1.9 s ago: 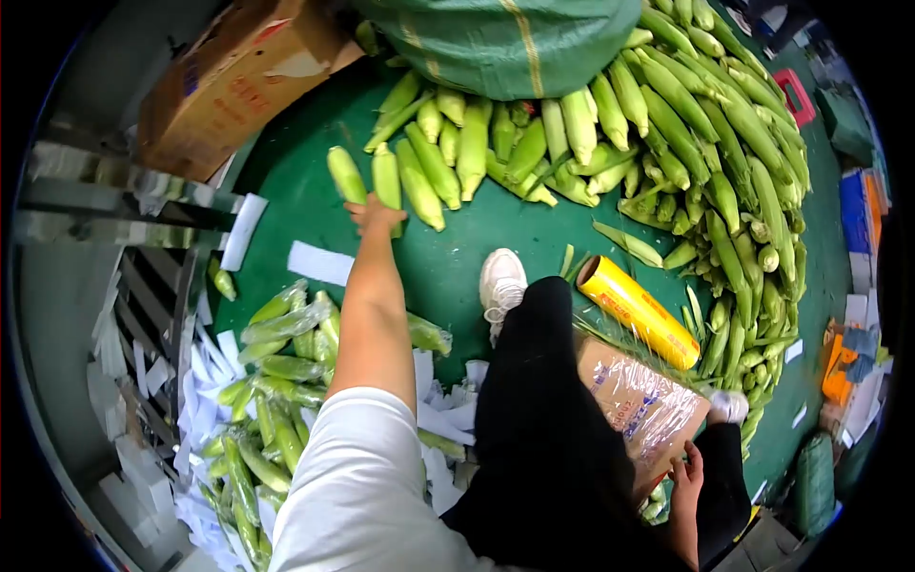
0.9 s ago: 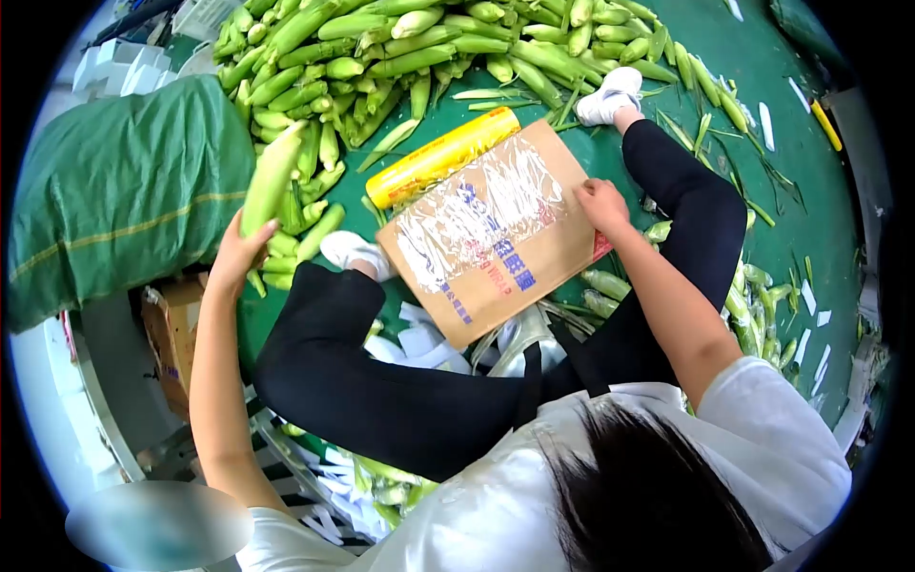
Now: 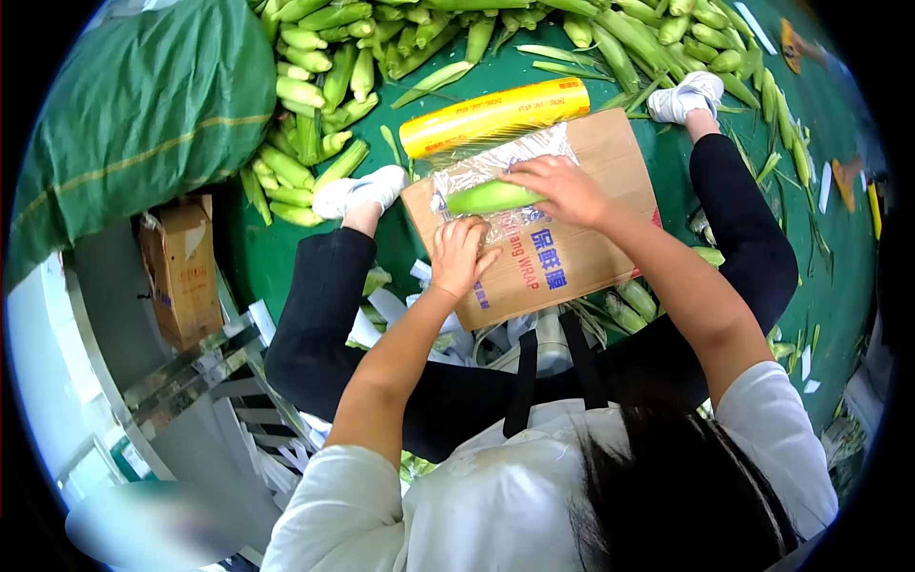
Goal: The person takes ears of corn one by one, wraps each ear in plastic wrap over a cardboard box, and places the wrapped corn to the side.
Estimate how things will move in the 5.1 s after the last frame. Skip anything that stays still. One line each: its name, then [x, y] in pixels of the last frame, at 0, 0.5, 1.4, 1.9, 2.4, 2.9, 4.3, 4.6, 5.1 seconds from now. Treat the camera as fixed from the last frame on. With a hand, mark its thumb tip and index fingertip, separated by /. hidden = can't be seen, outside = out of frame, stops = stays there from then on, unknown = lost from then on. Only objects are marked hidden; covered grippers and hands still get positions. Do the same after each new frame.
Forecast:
ear of corn in green husk: [495, 197] [517, 248] [538, 337] [628, 355] hidden hidden hidden hidden hidden
ear of corn in green husk: [340, 163] [340, 163] [340, 163] [340, 163] [342, 161] [357, 120] [486, 200] [496, 201] [500, 196]
left hand: [492, 246]/[486, 230] [504, 239]/[505, 229] [547, 190]/[558, 164] [567, 329]/[596, 301] [329, 174]/[324, 178] [377, 137]/[359, 128] [472, 257]/[459, 226] [448, 254]/[450, 249] [455, 147]/[442, 131]
right hand: [537, 208]/[505, 175] [561, 251]/[527, 233] [561, 348]/[535, 323] [624, 340]/[598, 342] [764, 387]/[781, 381] [623, 193]/[639, 178] [512, 215]/[492, 177] [521, 215]/[495, 185] [492, 137]/[498, 108]

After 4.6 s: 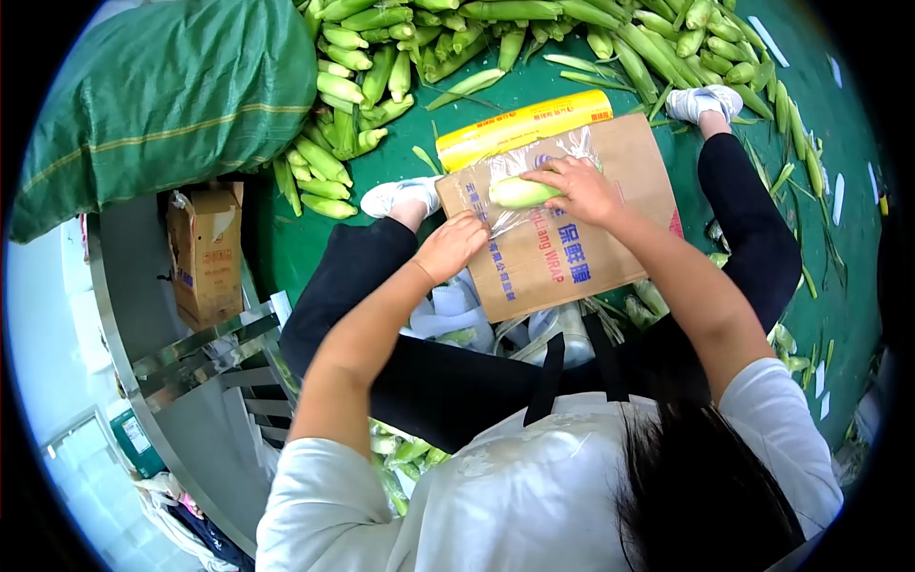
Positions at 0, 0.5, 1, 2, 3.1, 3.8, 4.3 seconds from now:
ear of corn in green husk: [526, 192] [529, 187] [534, 192] [643, 301] hidden hidden hidden
ear of corn in green husk: hidden hidden hidden hidden [549, 180] [526, 184] [543, 199]
left hand: [478, 241]/[481, 236] [489, 140]/[477, 126] [557, 140]/[563, 121] [605, 313]/[627, 283] [507, 206]/[524, 166] [494, 236]/[494, 231] [510, 179]/[505, 168]
right hand: [549, 206]/[526, 176] [523, 132]/[529, 106] [546, 215]/[536, 183] [677, 335]/[668, 272] [621, 197]/[622, 203] [576, 199]/[559, 163] [588, 203]/[580, 168]

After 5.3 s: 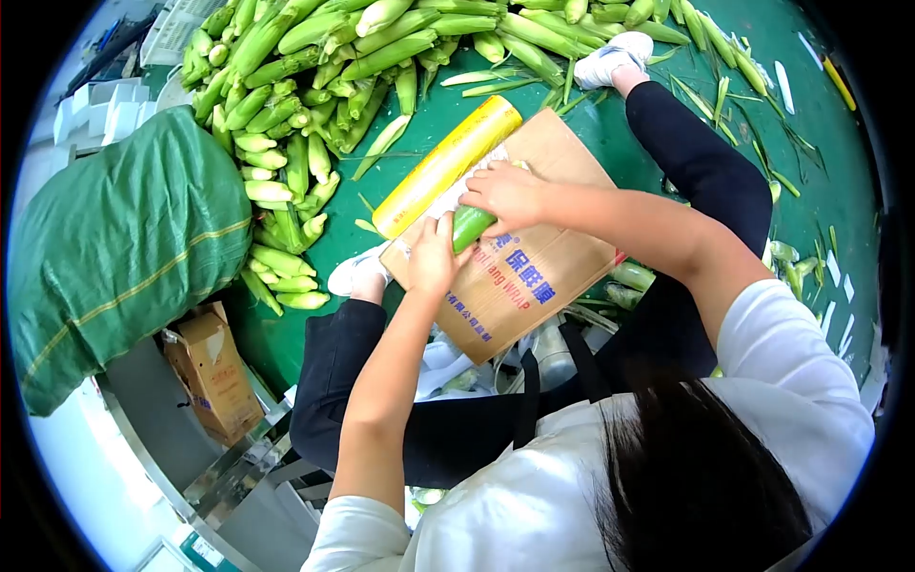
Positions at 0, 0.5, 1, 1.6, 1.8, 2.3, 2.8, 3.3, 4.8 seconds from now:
ear of corn in green husk: [470, 225] [515, 294] [641, 307] [802, 272] hidden hidden hidden hidden hidden
ear of corn in green husk: hidden hidden hidden hidden hidden [379, 22] [489, 211] [470, 228] [476, 257]
left hand: [475, 249]/[449, 214] [509, 211]/[517, 183] [574, 334]/[591, 292] [585, 257]/[582, 213] [499, 237]/[482, 197] [521, 276]/[518, 233] [473, 251]/[459, 212] [466, 255]/[454, 218] [488, 189]/[494, 174]
right hand: [487, 236]/[467, 204] [537, 316]/[532, 291] [643, 294]/[613, 312] [782, 314]/[807, 298] [780, 348]/[800, 340] outside/[369, 17] [528, 199]/[511, 165] [493, 212]/[498, 195] [498, 276]/[476, 247]

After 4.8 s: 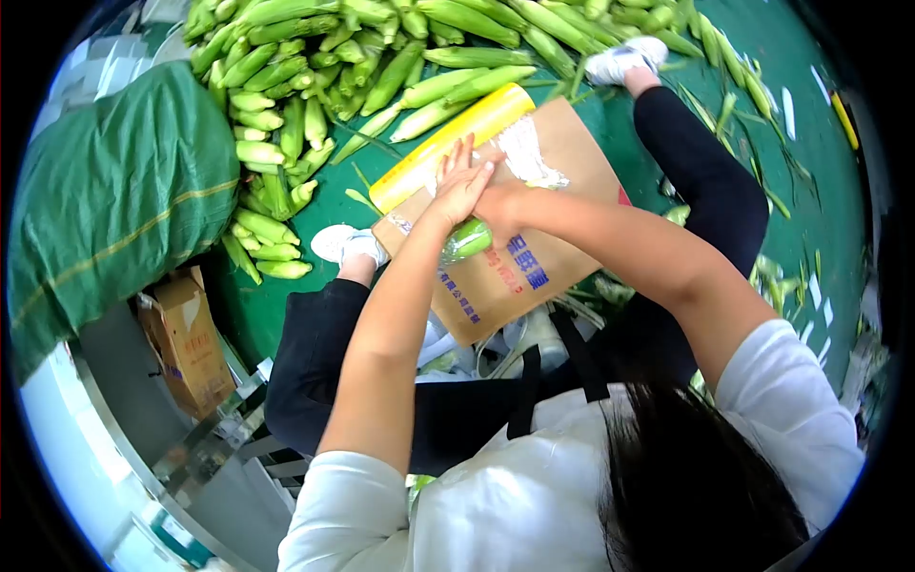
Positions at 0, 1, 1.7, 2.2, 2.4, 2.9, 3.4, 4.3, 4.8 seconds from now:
ear of corn in green husk: [473, 236] [655, 292] hidden hidden hidden hidden hidden hidden hidden
ear of corn in green husk: hidden hidden [554, 22] [488, 111] [486, 190] [468, 207] [448, 211] [453, 176] [554, 376]
left hand: [494, 168]/[500, 154] [616, 314]/[633, 273] [529, 272]/[542, 234] [515, 266]/[529, 238] [466, 222]/[454, 183] [462, 234]/[453, 193] [421, 254]/[415, 251] [388, 138]/[385, 127] [518, 198]/[519, 163]
right hand: [495, 256]/[474, 226] [698, 309]/[688, 262] [575, 36]/[580, 12] [521, 142]/[519, 97] [517, 183]/[509, 138] [488, 181]/[488, 169] [485, 217]/[450, 194] [457, 199]/[450, 169] [556, 409]/[545, 383]

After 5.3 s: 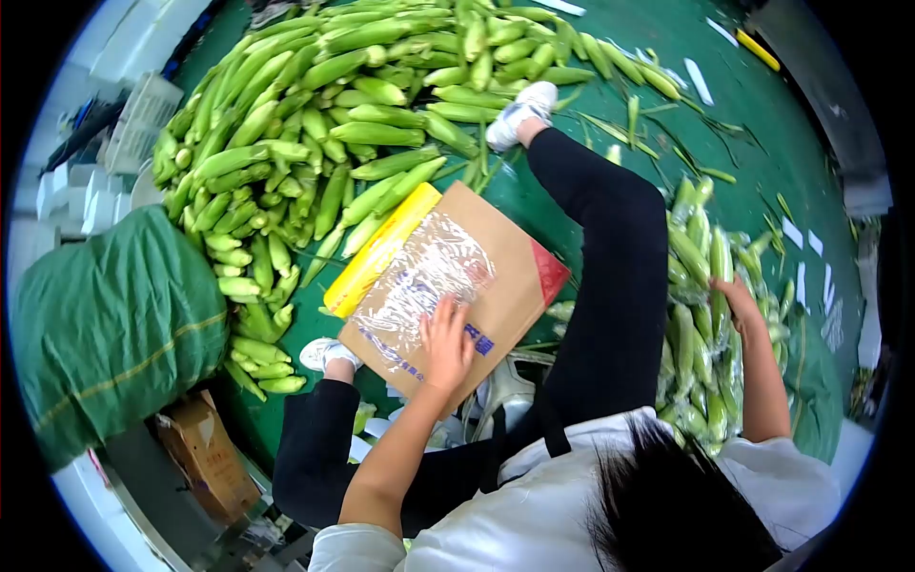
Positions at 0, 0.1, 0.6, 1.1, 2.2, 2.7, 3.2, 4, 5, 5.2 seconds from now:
ear of corn in green husk: hidden hidden [436, 128] [402, 203] [413, 288] [385, 313] [426, 330] [394, 302] [480, 350] [453, 380]
left hand: [466, 339]/[462, 304] [440, 315]/[423, 284] [496, 379]/[503, 336] [415, 228]/[405, 213] [400, 322]/[393, 288] [408, 361]/[390, 349] [403, 344]/[400, 337] [372, 289]/[378, 290] [444, 342]/[448, 322] [415, 375]/[427, 330]
right hand: [713, 279]/[711, 274] [706, 274]/[713, 260] [445, 156]/[448, 124] [440, 242]/[440, 212] [478, 247]/[483, 258] [420, 309]/[382, 301] [456, 323]/[421, 312] [413, 306]/[383, 288] [526, 371]/[511, 330] [505, 396]/[487, 352]

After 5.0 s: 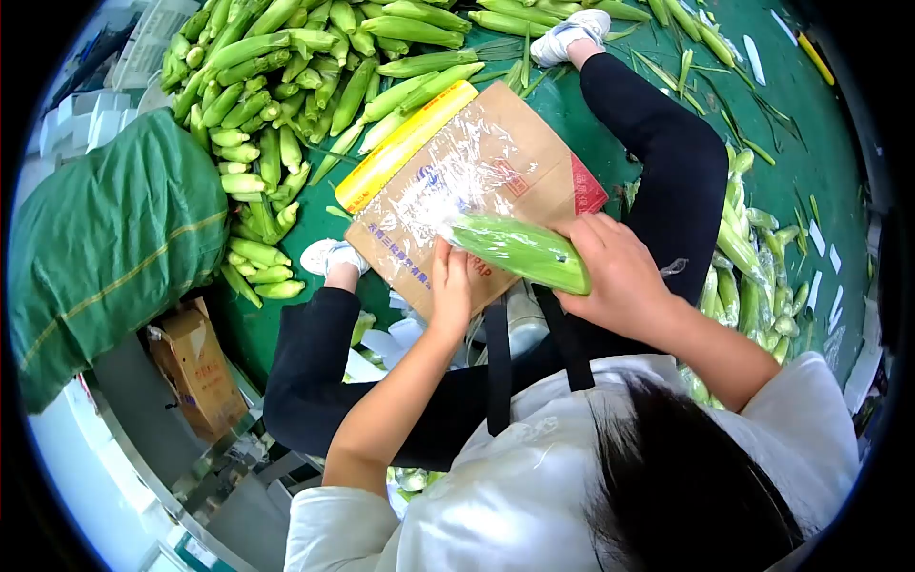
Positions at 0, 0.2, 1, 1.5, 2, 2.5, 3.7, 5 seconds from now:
ear of corn in green husk: [518, 252] [492, 276] [463, 325] [769, 216] hidden hidden hidden hidden
ear of corn in green husk: hidden hidden hidden hidden [492, 13] [416, 37] [436, 181] [406, 184]
left hand: [468, 243]/[475, 223] [450, 256]/[466, 208] [398, 297]/[422, 262] [366, 98]/[377, 83] [474, 218]/[465, 183] [472, 222]/[469, 186] [431, 213]/[421, 171] [327, 161]/[320, 166]
right hand: [566, 286]/[557, 232] [546, 308]/[539, 245] [542, 360]/[532, 293] [759, 261]/[756, 245] [544, 28]/[537, 12] [421, 30]/[432, 45] [455, 136]/[453, 143] [390, 181]/[390, 151]

